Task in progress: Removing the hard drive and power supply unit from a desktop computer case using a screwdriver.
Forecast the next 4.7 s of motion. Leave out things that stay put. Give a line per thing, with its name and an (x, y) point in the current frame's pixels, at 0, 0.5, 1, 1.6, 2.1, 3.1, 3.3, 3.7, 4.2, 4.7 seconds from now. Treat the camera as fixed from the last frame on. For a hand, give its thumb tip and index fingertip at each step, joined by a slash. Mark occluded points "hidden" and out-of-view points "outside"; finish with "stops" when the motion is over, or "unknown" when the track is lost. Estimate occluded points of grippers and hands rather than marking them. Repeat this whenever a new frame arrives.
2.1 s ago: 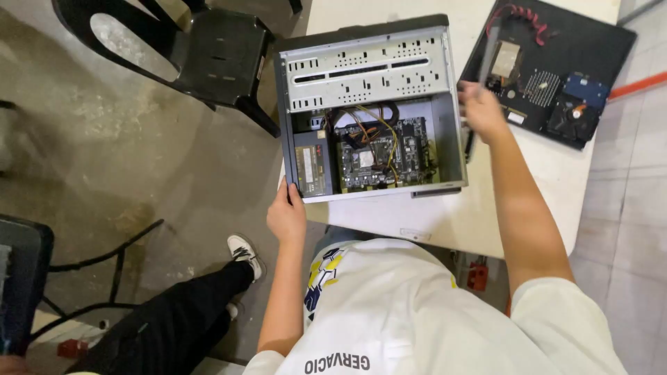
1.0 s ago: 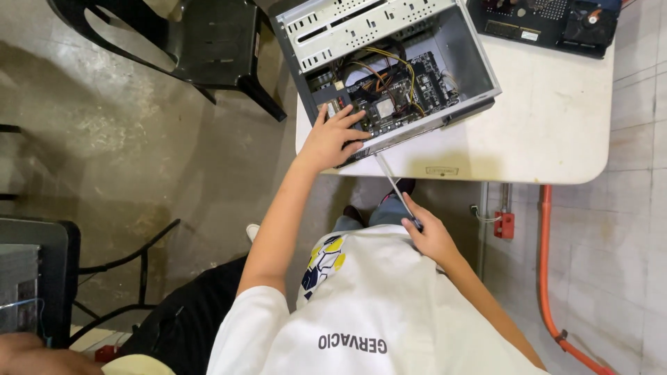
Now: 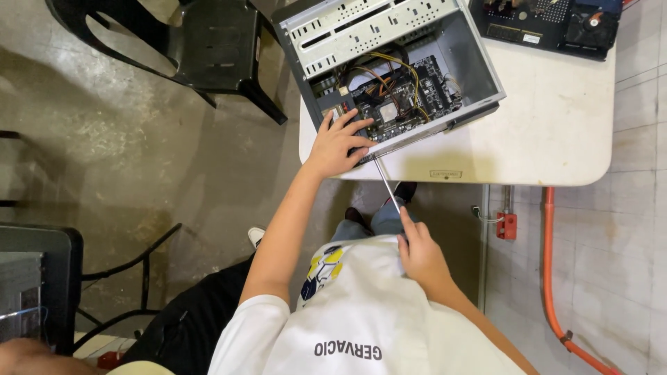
long black-handled screwdriver: (397, 204) (400, 210) (400, 215) (397, 208) (404, 216) (403, 216) (404, 211) (405, 213) (403, 218) (410, 213)
left hand: (369, 152)/(373, 147) (366, 152)/(372, 147) (368, 152)/(374, 148) (385, 194)/(362, 183) (393, 198)/(405, 198) (374, 168)/(370, 164) (375, 153)/(372, 156) stops
right hand: (401, 239)/(402, 209) (401, 225)/(396, 203) (398, 228)/(395, 202) (402, 242)/(402, 214) (430, 246)/(408, 254) (413, 250)/(416, 228) (409, 248)/(421, 235) (415, 250)/(424, 226) (420, 247)/(410, 244) (426, 247)/(429, 231)

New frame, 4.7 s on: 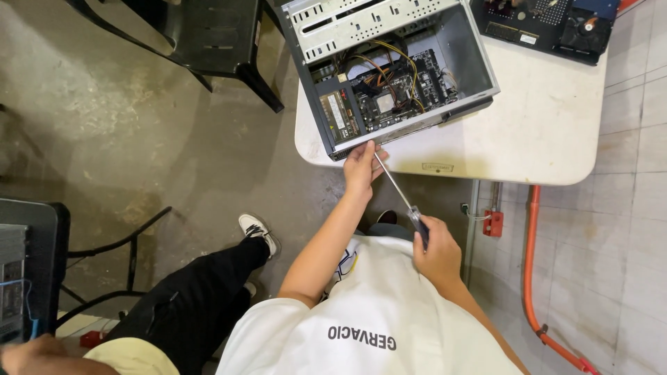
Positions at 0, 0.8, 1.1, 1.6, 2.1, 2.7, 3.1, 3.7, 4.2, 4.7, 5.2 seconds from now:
right hand: (417, 233)/(422, 218) (415, 234)/(423, 220) (413, 233)/(421, 219) (408, 236)/(419, 222) (409, 236)/(402, 224) (414, 232)/(421, 219) (403, 237)/(424, 223) (407, 237)/(416, 228) (399, 235)/(404, 228) (403, 236)/(413, 222) (411, 236)/(411, 227)

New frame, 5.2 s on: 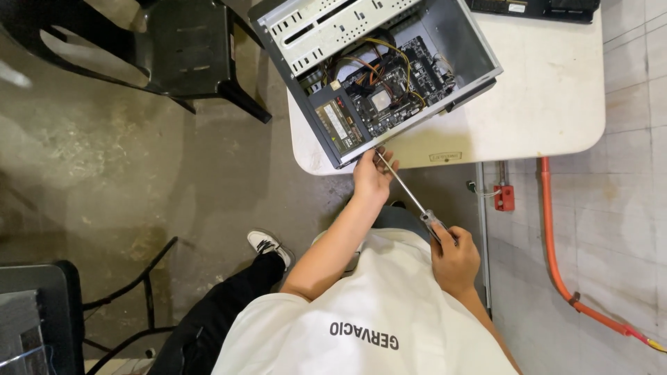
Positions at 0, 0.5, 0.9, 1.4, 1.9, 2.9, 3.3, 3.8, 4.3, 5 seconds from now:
long black-handled screwdriver: (417, 203) (428, 205) (449, 207) (531, 171) (529, 154) (492, 176) (410, 198) (390, 199) stops
left hand: (373, 150)/(376, 151) (376, 147)/(378, 147) (373, 147)/(375, 156) (513, 129)/(516, 124) (519, 21)/(516, 23) (406, 145)/(416, 121) (358, 146)/(367, 123) (348, 155)/(359, 140) (347, 156)/(361, 143) (374, 179)/(375, 180)
right hand: (437, 234)/(435, 226) (447, 238)/(449, 230) (459, 241)/(467, 231) (532, 203)/(547, 192) (537, 182)/(545, 170) (509, 197)/(508, 189) (429, 223)/(429, 210) (402, 225)/(407, 212) (406, 235)/(413, 220) (410, 237)/(404, 227)

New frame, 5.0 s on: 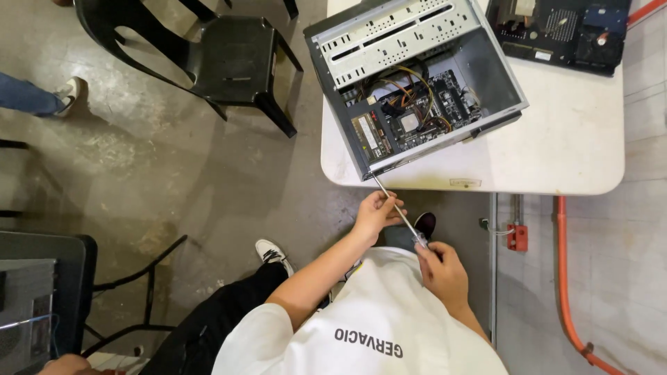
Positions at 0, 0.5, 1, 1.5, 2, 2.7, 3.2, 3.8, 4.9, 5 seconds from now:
long black-handled screwdriver: (405, 220) (405, 225) (408, 239) (406, 226) (415, 224) (405, 225) (404, 232) (405, 229) (403, 224) (404, 231)
left hand: (393, 197)/(394, 198) (373, 181)/(375, 180) (372, 176)/(373, 179) (371, 175)/(373, 179) (370, 175)/(373, 174) (371, 175)/(375, 174) (371, 175)/(375, 174) (371, 177)/(374, 175) (398, 200)/(396, 197) (394, 200)/(394, 196)
right hand: (422, 256)/(417, 245) (421, 266)/(425, 246) (432, 260)/(408, 260) (422, 265)/(427, 244) (436, 253)/(433, 246) (415, 261)/(430, 247) (426, 260)/(421, 246) (420, 263)/(423, 248) (409, 267)/(420, 236) (422, 258)/(423, 236)

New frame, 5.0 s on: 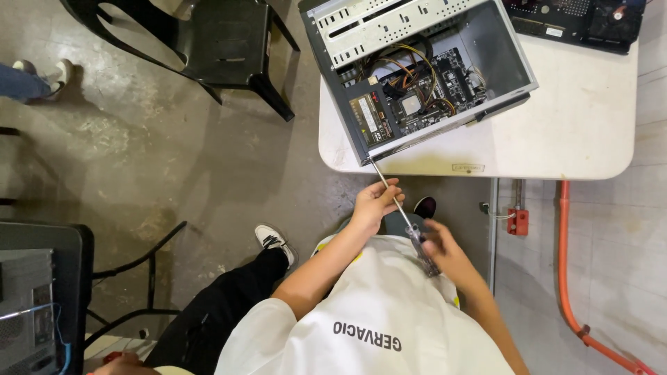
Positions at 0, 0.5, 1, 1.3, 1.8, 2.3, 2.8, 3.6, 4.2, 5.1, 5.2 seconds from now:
long black-handled screwdriver: (405, 217) (408, 209) (409, 221) (402, 212) (405, 211) (486, 219) (581, 193) (615, 149) (557, 136) (396, 211) (392, 205)
left hand: (395, 186)/(396, 181) (402, 192)/(403, 187) (396, 193)/(404, 184) (382, 170)/(382, 168) (371, 158)/(374, 160) (444, 169)/(449, 168) (590, 17)/(599, 14) (546, 35)/(558, 39) (458, 65)/(458, 50) (379, 74)/(352, 90) (379, 74)/(354, 90)
right hand: (424, 245)/(425, 221) (427, 247)/(428, 232) (425, 246)/(419, 232) (411, 248)/(416, 237) (420, 252)/(420, 242) (473, 260)/(486, 253) (554, 215)/(567, 213) (599, 176)/(607, 170) (561, 162)/(552, 152) (407, 234)/(408, 219) (403, 231)/(404, 215)

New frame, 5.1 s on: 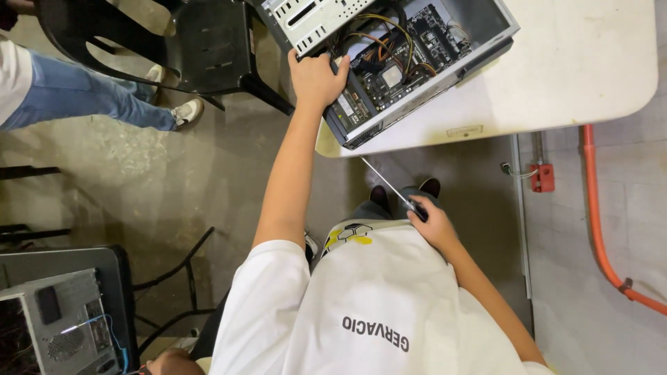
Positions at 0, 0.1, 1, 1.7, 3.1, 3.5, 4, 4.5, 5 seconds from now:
long black-handled screwdriver: (396, 191) (391, 185) (386, 185) (392, 192) (384, 182) (386, 184) (395, 194) stops
right hand: (409, 213)/(409, 197) (405, 210)/(405, 193) (399, 212)/(401, 195) (395, 205)/(400, 213) (397, 207)/(402, 198) (397, 206)/(397, 196) (400, 194)/(395, 196) (401, 211)/(405, 176) (404, 201)/(405, 210)

